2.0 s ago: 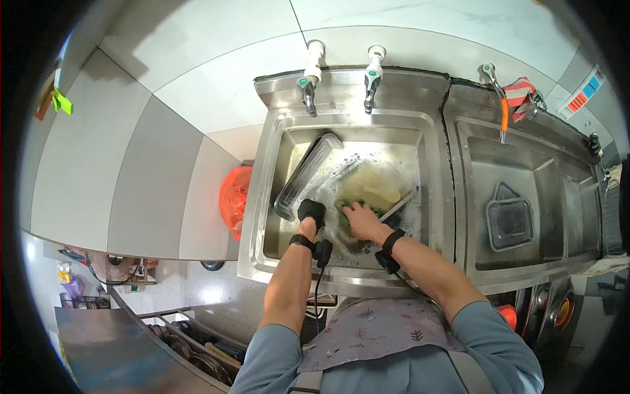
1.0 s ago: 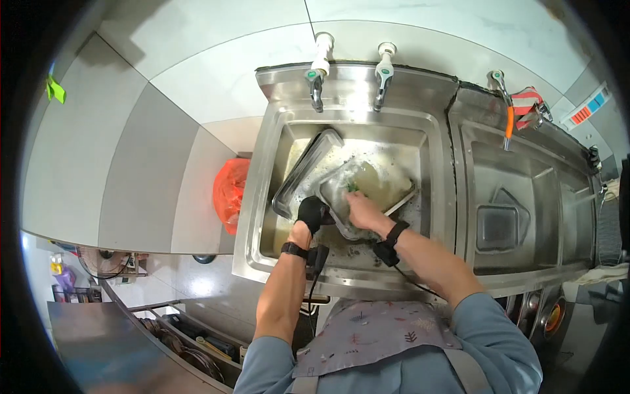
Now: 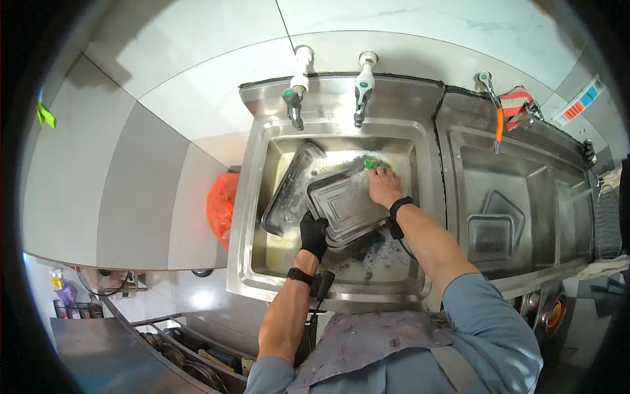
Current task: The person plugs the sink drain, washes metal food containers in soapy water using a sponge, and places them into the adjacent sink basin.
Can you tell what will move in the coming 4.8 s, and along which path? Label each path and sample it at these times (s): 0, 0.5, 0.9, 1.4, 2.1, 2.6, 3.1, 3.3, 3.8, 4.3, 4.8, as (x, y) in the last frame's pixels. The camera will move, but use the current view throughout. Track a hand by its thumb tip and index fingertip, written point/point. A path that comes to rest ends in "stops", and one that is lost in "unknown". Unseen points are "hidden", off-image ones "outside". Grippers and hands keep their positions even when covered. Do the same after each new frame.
green scouring sponge: (374, 165) (343, 208) (371, 208) (378, 206) (379, 183) (358, 205) (296, 175) (333, 153) (350, 185) (322, 219) (391, 235)
rectangular metal tray: (348, 204) (351, 197) (337, 203) (326, 201) (326, 193) (313, 197) (328, 200) (332, 194) (328, 191) (335, 221) (334, 200)
left hand: (325, 220)/(322, 211) (325, 211)/(323, 204) (311, 217)/(309, 205) (296, 224)/(291, 204) (284, 217)/(283, 207) (297, 228)/(298, 222) (316, 230)/(318, 228) (317, 235)/(320, 230) (318, 229)/(319, 223) (313, 229)/(312, 216) (307, 221)/(301, 206)
right hand: (376, 182)/(374, 170) (340, 225)/(343, 207) (376, 221)/(375, 214) (379, 198)/(385, 180) (384, 189)/(380, 178) (364, 209)/(362, 199) (304, 183)/(295, 174) (331, 160)/(332, 156) (350, 173)/(353, 170) (317, 229)/(309, 227) (359, 245)/(355, 243)

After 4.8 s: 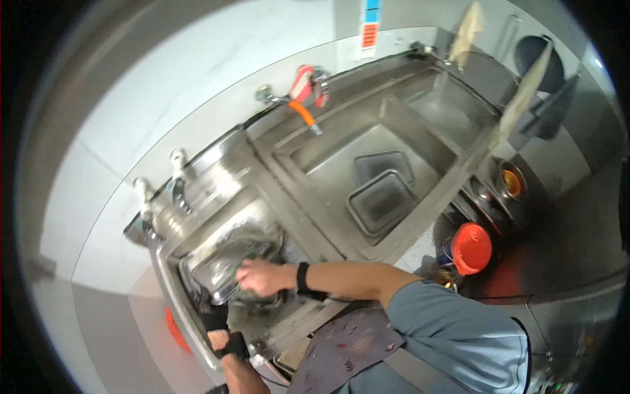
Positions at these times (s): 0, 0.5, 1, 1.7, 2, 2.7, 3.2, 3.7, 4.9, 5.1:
green scouring sponge: (246, 268) (250, 263) (239, 242) (259, 243) (259, 243) (237, 251) (229, 292) (218, 235) (217, 243) (229, 246)
rectangular metal tray: (231, 269) (213, 285) (220, 296) (338, 207) (362, 213) (371, 177) stops
rectangular metal tray: (248, 294) (248, 294) (248, 294) (248, 294) (248, 294) (252, 273) (254, 265) (250, 267) (251, 277) (244, 278)
left hand: (213, 296)/(204, 289) (193, 315)/(193, 307) (196, 328)/(196, 320) (316, 251)/(320, 243) (336, 223)/(348, 215) (241, 300)/(236, 306) (241, 301)/(238, 297) (241, 296)/(231, 289) (243, 296)/(237, 289) (233, 297)/(229, 291)
right hand: (255, 288)/(252, 289) (262, 256)/(255, 259) (253, 249)/(248, 244) (275, 289)/(266, 285) (298, 285)/(286, 278) (258, 253)/(245, 243) (251, 291)/(243, 288) (239, 240)/(230, 234) (236, 247)/(226, 241) (244, 245)/(233, 239)

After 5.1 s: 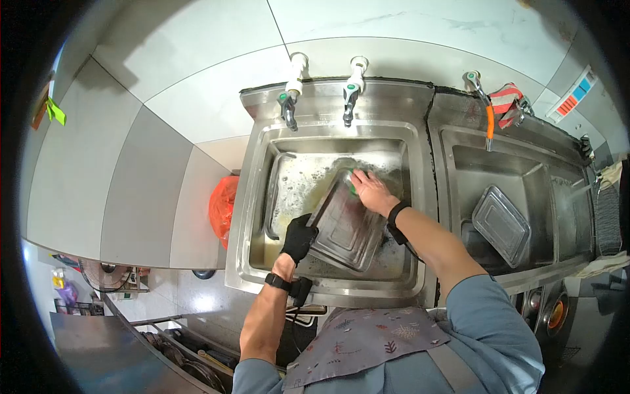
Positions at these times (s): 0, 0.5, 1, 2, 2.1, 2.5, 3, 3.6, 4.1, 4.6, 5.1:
green scouring sponge: (355, 183) (366, 218) (346, 219) (368, 203) (357, 208) (303, 199) (328, 178) (360, 239) hidden hidden hidden
rectangular metal tray: (346, 222) (344, 208) (337, 188) (338, 208) (330, 203) (319, 191) (325, 204) (317, 201) (395, 207) (502, 218) (512, 218)
left hand: (315, 228)/(314, 219) (311, 214)/(309, 206) (299, 200)/(303, 189) (306, 227)/(297, 200) (301, 217)/(288, 198) (307, 220)/(308, 211) (308, 229)/(308, 224) (289, 224)/(292, 218) (380, 280)/(396, 276) (521, 270)/(524, 266) (529, 245)/(532, 243)
right hand: (360, 189)/(354, 176) (352, 242)/(353, 229) (357, 231)/(354, 218) (375, 206)/(373, 200) (365, 213)/(360, 207) (317, 204)/(302, 191) (324, 165)/(326, 158) (369, 232)/(367, 229) (407, 256)/(406, 245) (478, 284)/(478, 278) (516, 279)/(516, 272)

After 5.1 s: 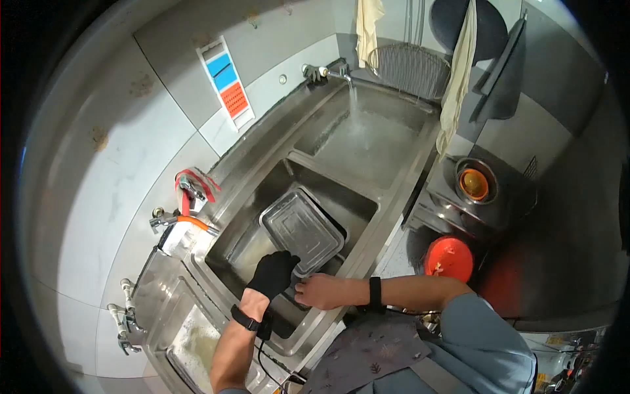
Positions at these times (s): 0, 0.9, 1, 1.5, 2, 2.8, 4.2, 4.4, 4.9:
green scouring sponge: hidden (226, 360) (226, 360) (226, 360) (226, 360) (226, 360) (221, 354) (215, 370) (196, 364)
rectangular metal tray: (219, 360) (219, 360) (219, 360) (219, 360) (219, 360) (219, 360) (223, 351) (223, 351) (207, 352)
left hand: (291, 268)/(296, 259) (294, 278)/(289, 269) (299, 276)/(293, 268) (305, 268)/(298, 262) (308, 278)/(302, 272) outside (220, 371)/(221, 371) (222, 371)/(222, 369) (211, 373)/(212, 373)
right hand: (313, 302)/(307, 297) (337, 96)/(334, 89) (341, 80)/(340, 70) (344, 71)/(345, 65) (340, 68)/(344, 68) (218, 313)/(210, 310) (222, 360)/(215, 354) (217, 370)/(211, 367) (197, 365)/(190, 367)

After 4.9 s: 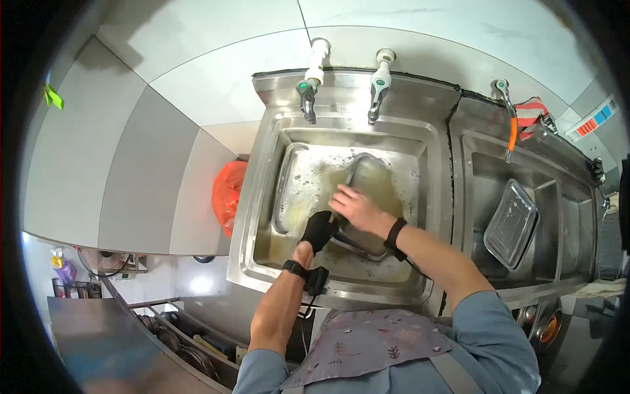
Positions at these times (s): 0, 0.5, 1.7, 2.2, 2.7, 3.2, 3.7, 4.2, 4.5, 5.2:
green scouring sponge: (340, 203) (371, 178) (365, 241) (375, 212) (387, 219) (397, 222) (428, 214) (381, 220) (366, 205) (350, 214)
rectangular metal tray: (366, 207) (365, 218) (367, 211) (368, 207) (375, 212) (383, 212) (388, 203) (331, 203) (329, 212) (348, 214)
rectangular metal tray: (303, 189) (303, 189) (303, 189) (303, 189) (303, 189) (352, 201) (348, 200) (374, 200) stops
left hand: (336, 224)/(332, 223) (331, 229)/(324, 218) (337, 212)/(335, 205) (361, 227)/(360, 215) (370, 232)/(375, 222) (371, 222)/(366, 210) (324, 225)/(320, 213) (306, 217)/(313, 214) (317, 224)/(318, 219) (335, 230)/(331, 220)
right hand: (347, 209)/(334, 201) (379, 175)/(381, 166) (370, 239)/(369, 229) (365, 196)/(371, 200) (378, 207)/(386, 208) (388, 209)/(401, 203) (423, 204)/(418, 202) (368, 208)/(365, 209) (372, 213)/(369, 197) (354, 226)/(347, 218)

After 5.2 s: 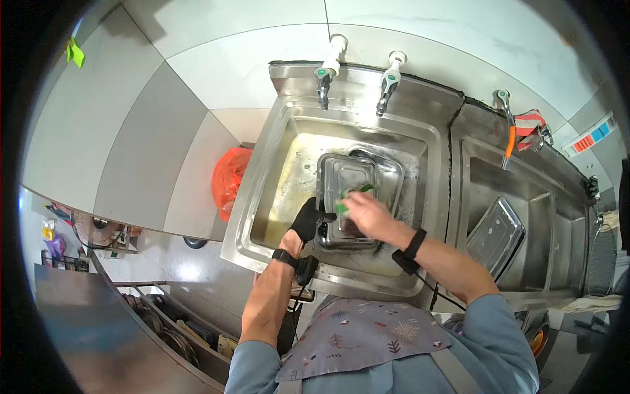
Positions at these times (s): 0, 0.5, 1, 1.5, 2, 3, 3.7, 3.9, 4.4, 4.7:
green scouring sponge: (350, 200) (353, 174) (352, 157) (373, 177) (346, 207) (396, 200) stops
rectangular metal tray: (348, 202) (350, 206) (352, 204) (340, 200) (316, 182) (328, 189) (359, 204) (342, 192) (380, 205) (465, 212)
left hand: (334, 215)/(330, 206) (336, 219)/(329, 205) (340, 225)/(331, 208) (318, 192)/(318, 209) (301, 183)/(314, 187) (282, 191)/(301, 187) (312, 196)/(326, 200) (296, 189)/(311, 188) (332, 195)/(344, 193) (405, 220)/(410, 209)
right hand: (353, 211)/(347, 203) (352, 189)/(344, 180) (356, 158)/(358, 154) (374, 172)/(375, 174) (344, 213)/(352, 210) (382, 190)/(369, 196) (398, 198)/(394, 201) (388, 223)/(381, 222) (426, 232)/(418, 240) (488, 263)/(481, 264)

